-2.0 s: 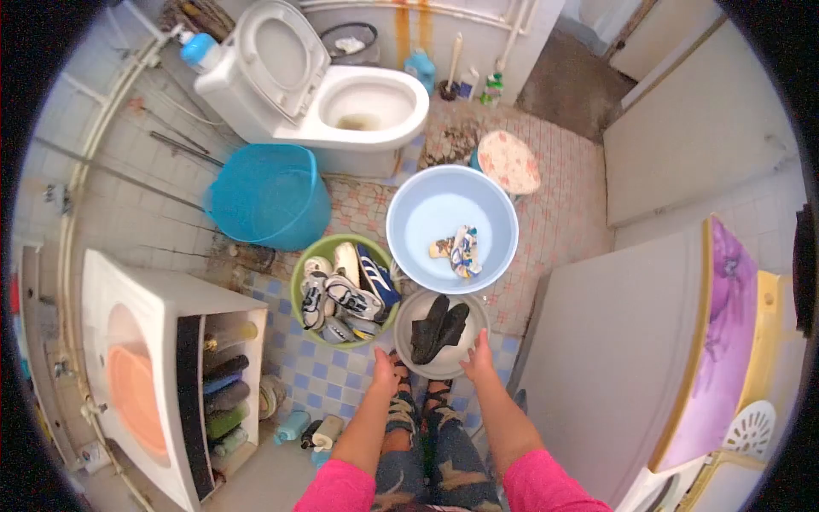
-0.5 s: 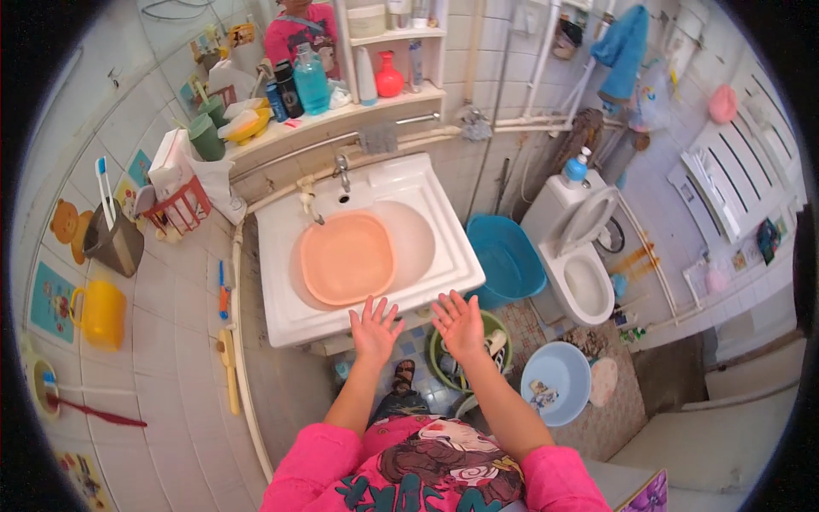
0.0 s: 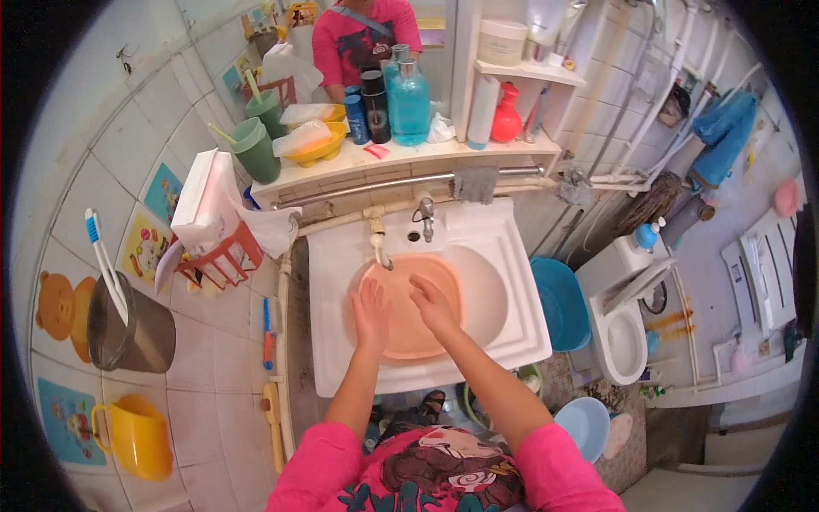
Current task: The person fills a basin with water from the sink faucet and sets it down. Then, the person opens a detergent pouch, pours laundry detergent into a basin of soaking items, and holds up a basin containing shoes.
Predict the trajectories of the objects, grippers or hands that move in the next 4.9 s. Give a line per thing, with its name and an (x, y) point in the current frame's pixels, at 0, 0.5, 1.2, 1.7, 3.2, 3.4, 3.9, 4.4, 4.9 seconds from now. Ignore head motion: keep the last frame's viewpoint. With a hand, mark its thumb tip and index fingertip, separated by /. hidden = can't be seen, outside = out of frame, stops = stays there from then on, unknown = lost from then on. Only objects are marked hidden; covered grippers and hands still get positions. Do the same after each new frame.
left hand: (352, 292)/(369, 278) (361, 246)/(369, 240) (372, 254)/(369, 246) (377, 255)/(370, 246) (383, 250)/(384, 239) stops
right hand: (411, 290)/(413, 275) (379, 262)/(381, 236) (392, 253)/(381, 237) (394, 252)/(386, 237) (400, 250)/(392, 244) (402, 251)/(394, 244) (445, 301)/(451, 283) (450, 329)/(466, 310) (449, 333)/(467, 313)

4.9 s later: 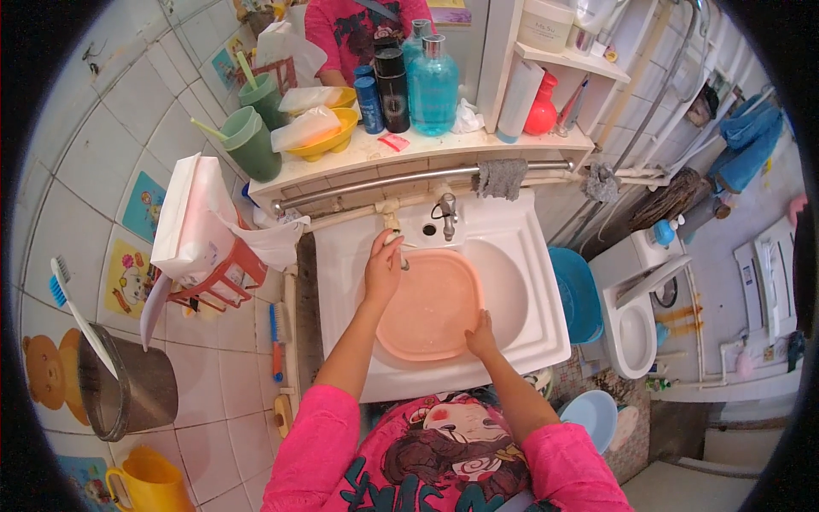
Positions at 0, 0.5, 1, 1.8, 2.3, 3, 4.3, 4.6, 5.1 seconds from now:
peach plastic basin: (427, 305) (428, 306) (428, 305) (428, 306) (427, 307) (443, 312) (598, 402) (583, 421) (560, 425)
left hand: (398, 250)/(403, 238) (418, 247)/(402, 242) (418, 242)/(401, 243) (399, 263)/(387, 235) (384, 328)/(368, 312) (391, 331)/(390, 322) (577, 377)/(579, 371) (574, 396)/(575, 392) (558, 401)/(560, 397)

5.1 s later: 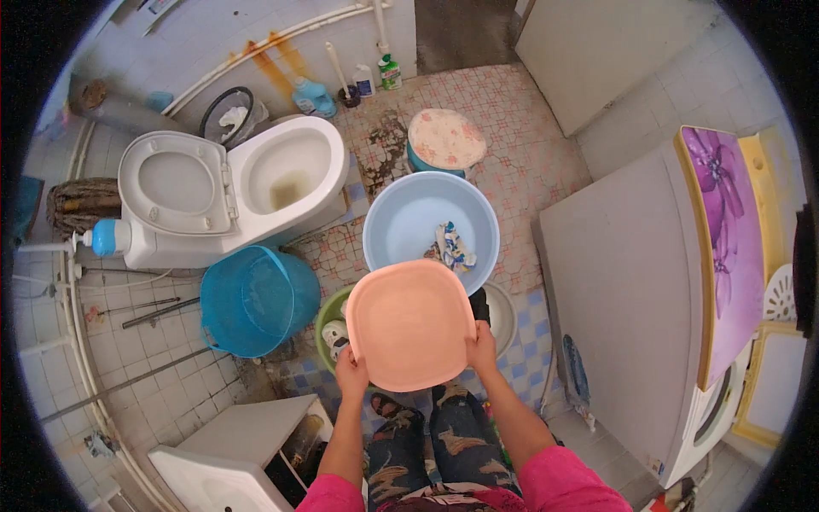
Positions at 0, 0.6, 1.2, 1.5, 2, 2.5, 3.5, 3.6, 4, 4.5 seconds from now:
peach plastic basin: (411, 325) (418, 325) (417, 333) (416, 333) (411, 335) (411, 323) (407, 311) (406, 312) (406, 320) (298, 402)
left hand: (364, 353)/(361, 345) (370, 351)/(368, 342) (371, 355)/(369, 348) (368, 355)/(366, 348) (363, 351)/(361, 344) (367, 331)/(362, 328) (376, 282)/(375, 290) (371, 288)/(370, 296) (347, 344)/(346, 348) (272, 448)/(270, 437)
right hand: (473, 337)/(475, 326) (473, 338)/(474, 329) (471, 348)/(473, 341) (470, 349)/(472, 342) (466, 351)/(468, 344) (463, 344)/(468, 325) (452, 343)/(448, 332) (452, 343)/(448, 332) (465, 341)/(467, 325) (400, 389)/(396, 359)

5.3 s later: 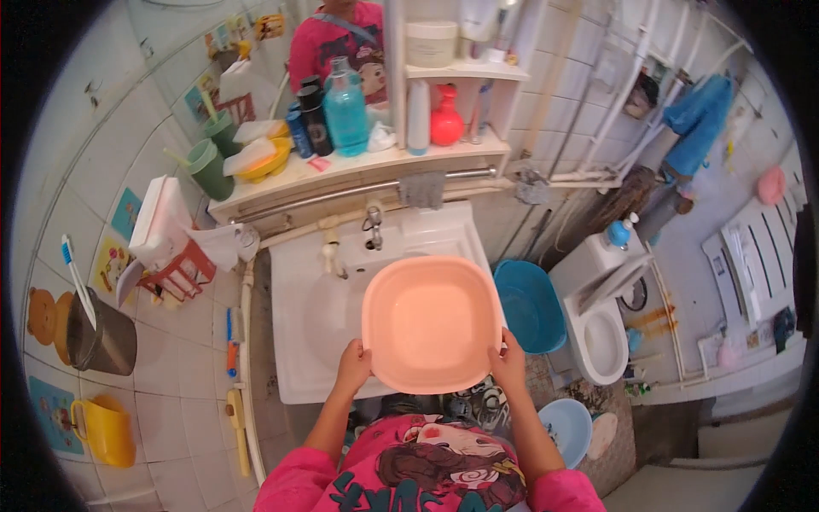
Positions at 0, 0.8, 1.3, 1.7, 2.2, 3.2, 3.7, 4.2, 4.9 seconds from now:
peach plastic basin: (431, 324) (366, 314) (366, 317) (355, 315) (355, 315) (355, 315) (355, 315) (355, 315) (364, 313)
left hand: (370, 350)/(372, 345) (325, 344)/(325, 334) (328, 340)/(322, 328) (322, 266)/(324, 256) (333, 266)/(331, 248) (339, 280)/(327, 249) (345, 294)/(327, 262) (346, 342)/(330, 316) (340, 356)/(331, 333)
right hand: (493, 345)/(499, 326) (421, 327)/(424, 314) (411, 326)/(428, 307) (352, 284)/(359, 256) (343, 270)/(339, 246) (351, 265)/(338, 245) (353, 266)/(344, 246) (392, 313)/(394, 294) (412, 353)/(420, 332)

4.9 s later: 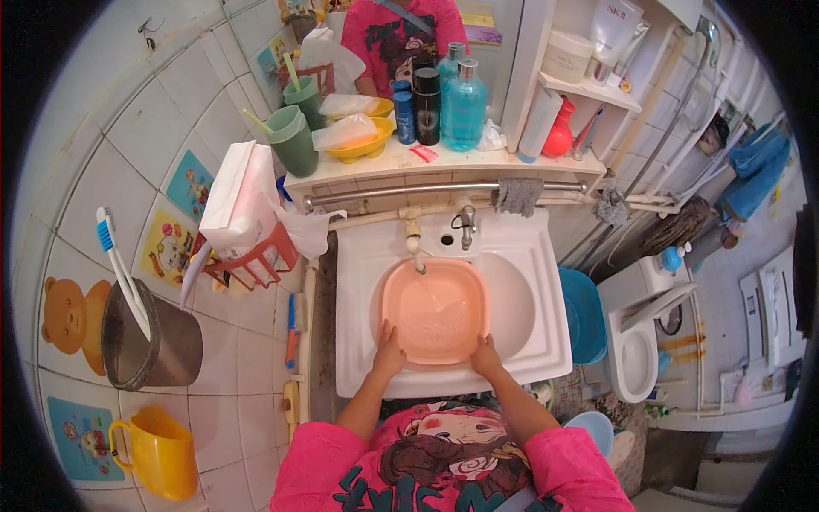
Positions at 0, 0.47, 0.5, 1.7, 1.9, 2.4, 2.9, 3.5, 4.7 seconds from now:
right hand: (471, 354)/(481, 334) (482, 344)/(479, 335) stops

